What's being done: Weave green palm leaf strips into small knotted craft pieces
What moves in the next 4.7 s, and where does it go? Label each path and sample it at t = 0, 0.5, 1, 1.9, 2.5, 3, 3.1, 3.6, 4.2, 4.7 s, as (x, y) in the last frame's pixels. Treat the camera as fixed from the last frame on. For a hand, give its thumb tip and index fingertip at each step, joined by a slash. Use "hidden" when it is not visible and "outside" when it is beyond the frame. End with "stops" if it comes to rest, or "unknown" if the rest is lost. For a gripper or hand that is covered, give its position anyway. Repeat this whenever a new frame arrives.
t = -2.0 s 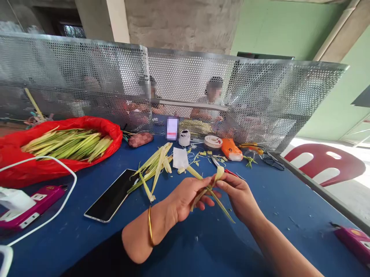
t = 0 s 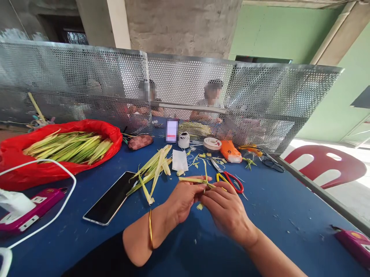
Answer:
knotted green palm leaf piece: (206, 183) (204, 182) (203, 184) (210, 206) (209, 188) (206, 181) (203, 181) (206, 182) (214, 205) (212, 198)
left hand: (211, 187)/(211, 179) (207, 182)/(208, 177) (205, 183)/(206, 179) (219, 210)/(217, 220) (213, 182)/(218, 189) (205, 181)/(208, 180) (203, 182)/(205, 179) (208, 178)/(213, 182) (220, 209)/(216, 216) (212, 191)/(219, 200)
right hand: (205, 199)/(197, 202) (209, 186)/(211, 196) (209, 190)/(216, 207) (209, 190)/(213, 200) (227, 173)/(222, 169) (210, 184)/(207, 192) (211, 184)/(207, 191) (214, 181)/(209, 181) (210, 187)/(212, 197) (225, 177)/(218, 180)

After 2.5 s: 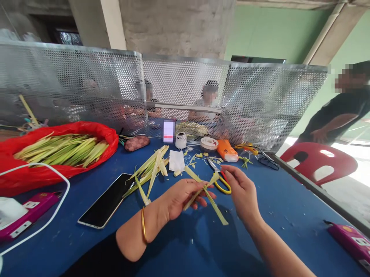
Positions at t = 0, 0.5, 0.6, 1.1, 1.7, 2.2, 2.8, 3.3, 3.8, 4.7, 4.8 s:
knotted green palm leaf piece: (205, 188) (202, 181) (199, 181) (202, 181) (210, 204) (208, 198) (199, 177) (191, 174) (205, 187) (200, 187) (200, 187)
left hand: (209, 182)/(214, 189) (201, 181)/(204, 180) (199, 182)/(201, 179) (204, 178)/(209, 181) (216, 208)/(212, 216) (209, 190)/(215, 199) (201, 179)/(203, 172) (190, 170)/(196, 168) (205, 182)/(211, 185) (204, 186)/(205, 191) (202, 186)/(203, 191)
right hand: (222, 172)/(218, 168) (206, 184)/(204, 191) (207, 184)/(204, 191) (210, 180)/(206, 181) (207, 187)/(208, 197) (220, 177)/(214, 179) (207, 183)/(211, 195) (221, 170)/(215, 190) (216, 180)/(212, 178) (207, 191)/(201, 193) (206, 193)/(199, 196)

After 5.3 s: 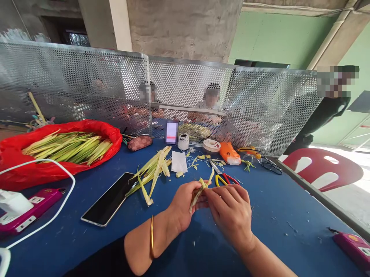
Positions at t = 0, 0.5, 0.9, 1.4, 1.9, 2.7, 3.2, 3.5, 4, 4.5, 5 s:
knotted green palm leaf piece: (203, 187) (205, 184) (207, 188) (211, 188) (201, 181) (211, 188) (211, 187) (208, 182) (212, 185) stops
left hand: (204, 187)/(209, 188) (207, 185)/(210, 181) (212, 190)/(215, 185) (214, 191)/(216, 187) (201, 179)/(201, 175) (217, 193)/(215, 193) (212, 188)/(214, 189) (207, 183)/(207, 182) (210, 188)/(212, 187) (216, 187)/(216, 190) (213, 186)/(212, 183)
right hand: (211, 192)/(204, 191) (204, 199)/(196, 195) (208, 195)/(205, 197) (212, 186)/(215, 193) (213, 187)/(204, 186) (216, 183)/(219, 193) (217, 179)/(217, 188) (213, 191)/(210, 183) (220, 183)/(217, 188) (215, 189)/(208, 192) (214, 189)/(209, 194)

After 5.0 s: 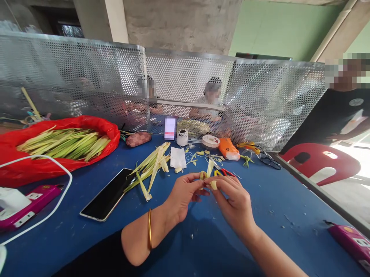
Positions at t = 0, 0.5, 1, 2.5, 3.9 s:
knotted green palm leaf piece: (208, 179) (209, 180) (208, 182) (206, 178) (212, 189)
left hand: (211, 181)/(210, 178) (212, 184)/(208, 181) (209, 184)/(207, 182) (207, 184)/(203, 180) (213, 192)/(211, 189)
right hand: (212, 184)/(206, 189) (213, 179)/(212, 181) (209, 181)/(210, 185) (212, 182)/(205, 181) (213, 177)/(212, 186)

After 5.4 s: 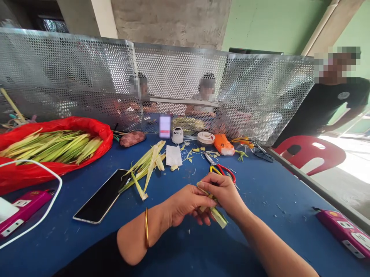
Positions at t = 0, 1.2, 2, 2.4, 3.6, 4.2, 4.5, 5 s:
knotted green palm leaf piece: (210, 205) (201, 172) (198, 173) (199, 177) (205, 184) (197, 173) (202, 178) (202, 188)
left hand: (220, 202)/(216, 212) (208, 175)/(208, 176) (206, 176)/(206, 171) (207, 177)/(206, 177) (206, 173)/(212, 185) (204, 174)/(201, 172) (205, 176)/(205, 173) (211, 183)/(212, 188)
right hand: (199, 183)/(201, 189) (199, 184)/(198, 190) (210, 171)/(210, 182) (209, 178)/(211, 188) (218, 165)/(217, 167) (199, 182)/(203, 197) (209, 170)/(209, 179) (205, 176)/(209, 184)

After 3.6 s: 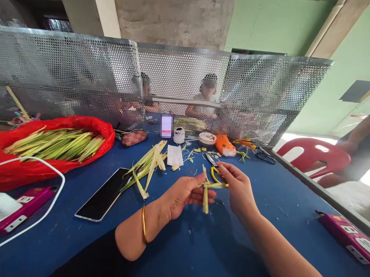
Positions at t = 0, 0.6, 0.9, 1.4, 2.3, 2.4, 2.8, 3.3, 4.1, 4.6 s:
knotted green palm leaf piece: (206, 185) (199, 173) (203, 178) (203, 188) (198, 168) (200, 171) (201, 174) (196, 171) (198, 178) (204, 185)
left hand: (208, 173)/(213, 185) (205, 174)/(202, 172) (206, 177)/(207, 174) (212, 184)/(213, 189) (201, 173)/(202, 167) (203, 175)/(203, 168) (209, 177)/(206, 172) (201, 174)/(200, 169) (202, 177)/(201, 175) (207, 177)/(208, 184)
right hand: (220, 166)/(218, 168) (200, 182)/(204, 198) (211, 171)/(210, 179) (206, 176)/(211, 185) (203, 178)/(202, 181) (199, 181)/(195, 183) (197, 184)/(195, 189) (197, 186)/(199, 196) (200, 187)/(210, 202) (207, 173)/(208, 181)

